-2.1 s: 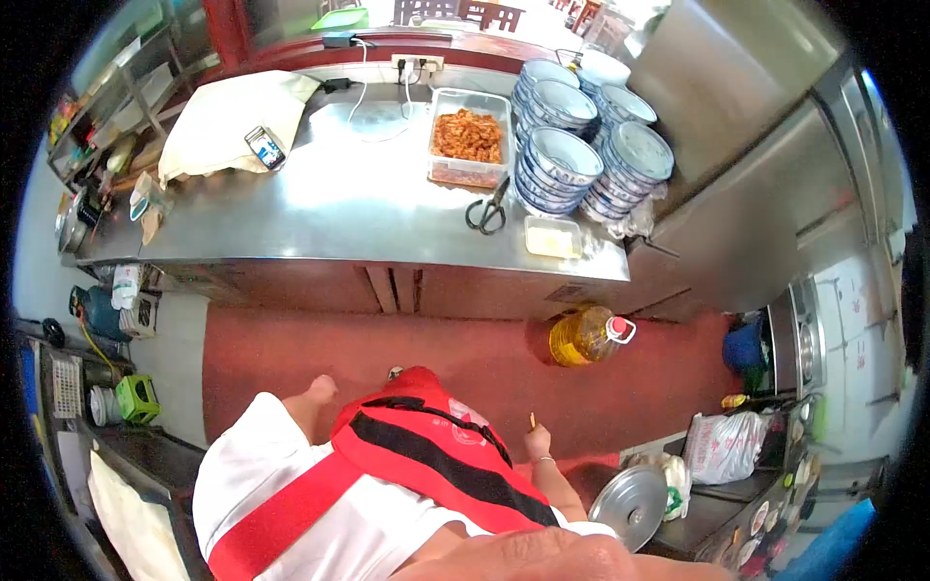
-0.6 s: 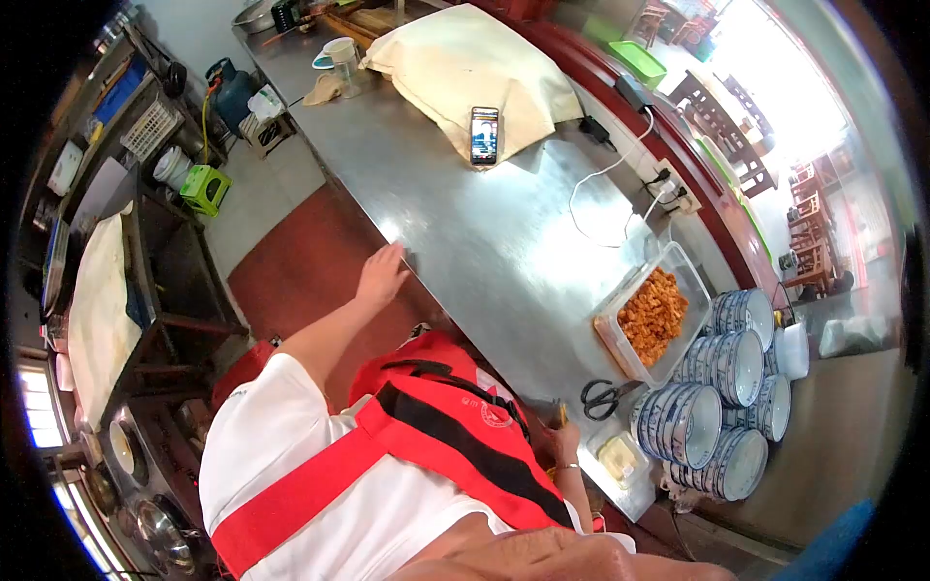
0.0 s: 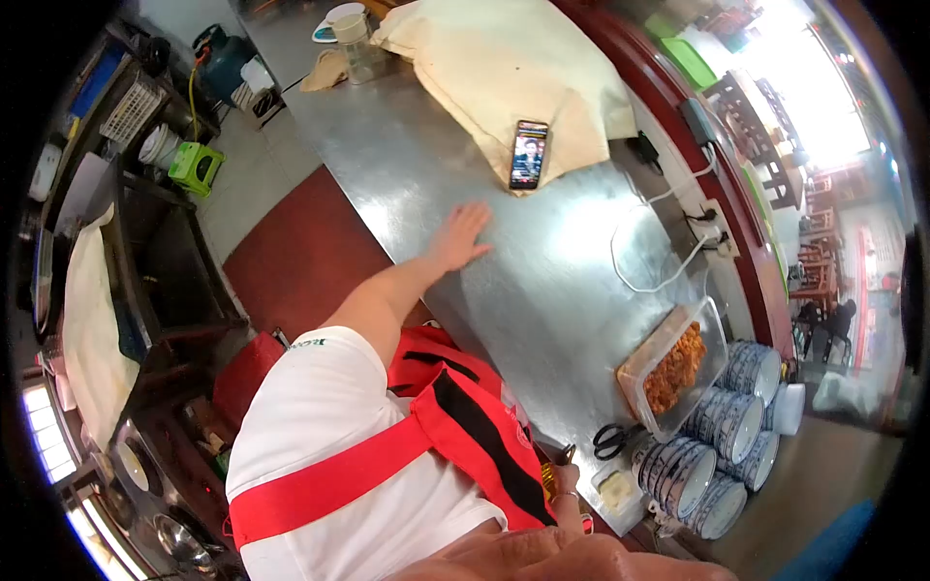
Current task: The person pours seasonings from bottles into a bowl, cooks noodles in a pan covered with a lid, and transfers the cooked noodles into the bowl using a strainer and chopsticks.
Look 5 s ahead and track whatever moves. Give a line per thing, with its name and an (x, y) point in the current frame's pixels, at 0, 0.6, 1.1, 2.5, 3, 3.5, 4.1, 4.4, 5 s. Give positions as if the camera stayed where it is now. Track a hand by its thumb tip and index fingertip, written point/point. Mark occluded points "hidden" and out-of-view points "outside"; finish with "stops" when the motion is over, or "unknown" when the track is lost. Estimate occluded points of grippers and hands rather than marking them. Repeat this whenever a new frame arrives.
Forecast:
left hand: (486, 245)/(483, 209) (394, 196)/(382, 170) (330, 170)/(300, 175) (450, 153)/(480, 161) (413, 191)/(422, 202) (452, 269)/(457, 251) (437, 339)/(434, 334) (460, 338)/(460, 338) (457, 297)/(454, 277)

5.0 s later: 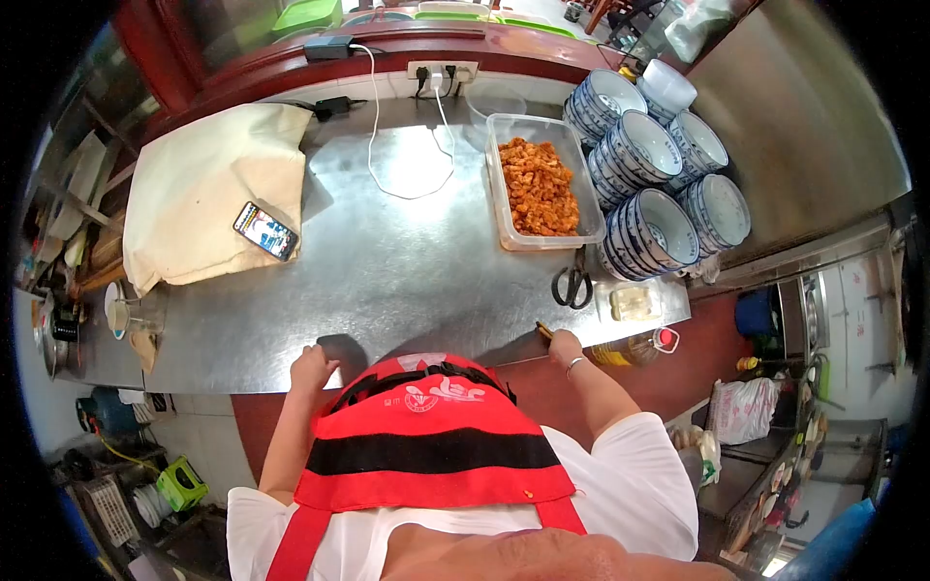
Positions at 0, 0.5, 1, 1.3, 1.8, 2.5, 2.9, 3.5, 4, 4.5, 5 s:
pair of wooden chopsticks: (546, 333) (547, 332) (547, 332) (545, 334) (559, 169) (505, 153) (540, 144) (560, 167) (575, 193) (587, 203) (599, 156)
left hand: (337, 363)/(320, 355) (340, 359)/(323, 362) (341, 354)/(322, 359) (341, 354)/(329, 353) (392, 342)/(373, 339) (408, 343)/(386, 332) (408, 342)/(389, 333) (407, 342)/(385, 334) (407, 341)/(384, 334) stops
right hand: (554, 344)/(555, 347) (553, 344)/(555, 347) (553, 342)/(555, 346) (553, 343)/(554, 345) (554, 178)/(555, 183) (510, 165)/(513, 169) (536, 162)/(541, 167) (557, 193)/(567, 193) (548, 178)/(555, 187) (549, 164)/(552, 174) (581, 139)/(579, 150)

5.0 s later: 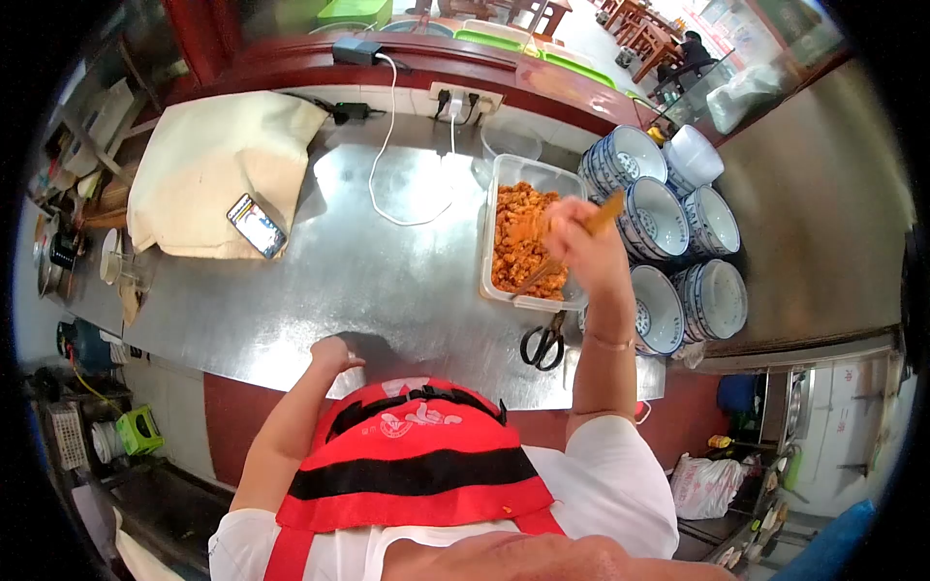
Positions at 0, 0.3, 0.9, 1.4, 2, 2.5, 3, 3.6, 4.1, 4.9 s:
pair of wooden chopsticks: (570, 244) (568, 370) (560, 401) (518, 409) (509, 390) (520, 397) (507, 392) stops
piece of orange seasoned meat: (532, 229) (562, 513) hidden hidden hidden hidden hidden hidden hidden hidden
left hand: (366, 366)/(339, 353) (365, 366)/(341, 354) (363, 369)/(338, 356) (364, 366)/(341, 355) (360, 374)/(350, 358) (309, 390)/(301, 380) (282, 394)/(275, 383) (279, 382)/(276, 384) stops
right hand: (553, 222)/(549, 233) (605, 488)/(567, 466) (537, 474)/(527, 450) (507, 423)/(515, 420) (511, 400)/(513, 398) (513, 400)/(515, 400) (512, 398)/(515, 401) (503, 412)/(516, 400) stops

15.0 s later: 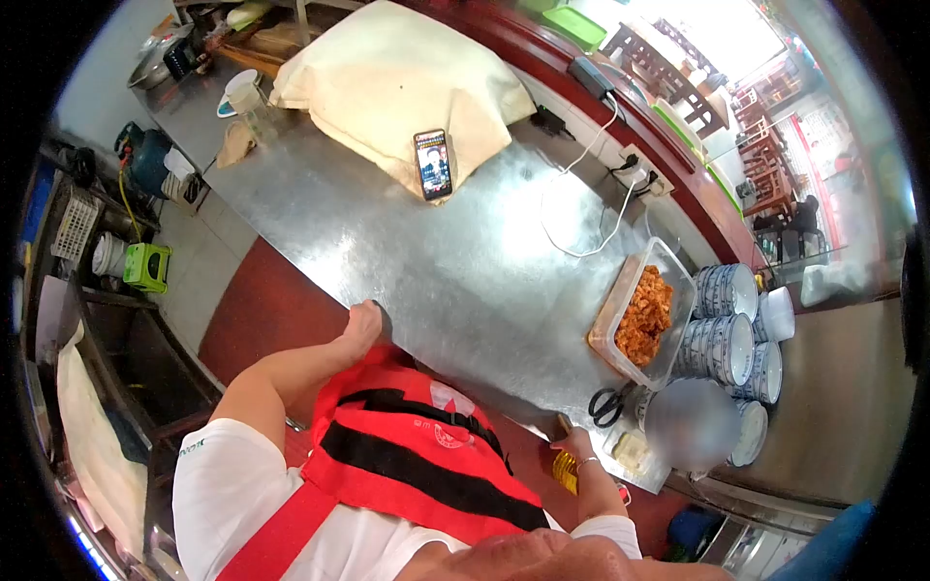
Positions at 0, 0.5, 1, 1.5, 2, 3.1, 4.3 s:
pair of wooden chopsticks: (565, 426) (566, 423) (565, 426) (495, 460) (403, 557) outside (204, 578)
left hand: (370, 319)/(367, 319) (372, 332)/(368, 331) (408, 456)/(403, 449) (408, 502)/(401, 492) (409, 552)/(403, 551) outside outside
right hand: (551, 448)/(566, 440) (550, 445)/(566, 441) (551, 446)/(567, 442) (476, 466)/(484, 469) (388, 558)/(387, 553) outside (186, 566)/(195, 570)

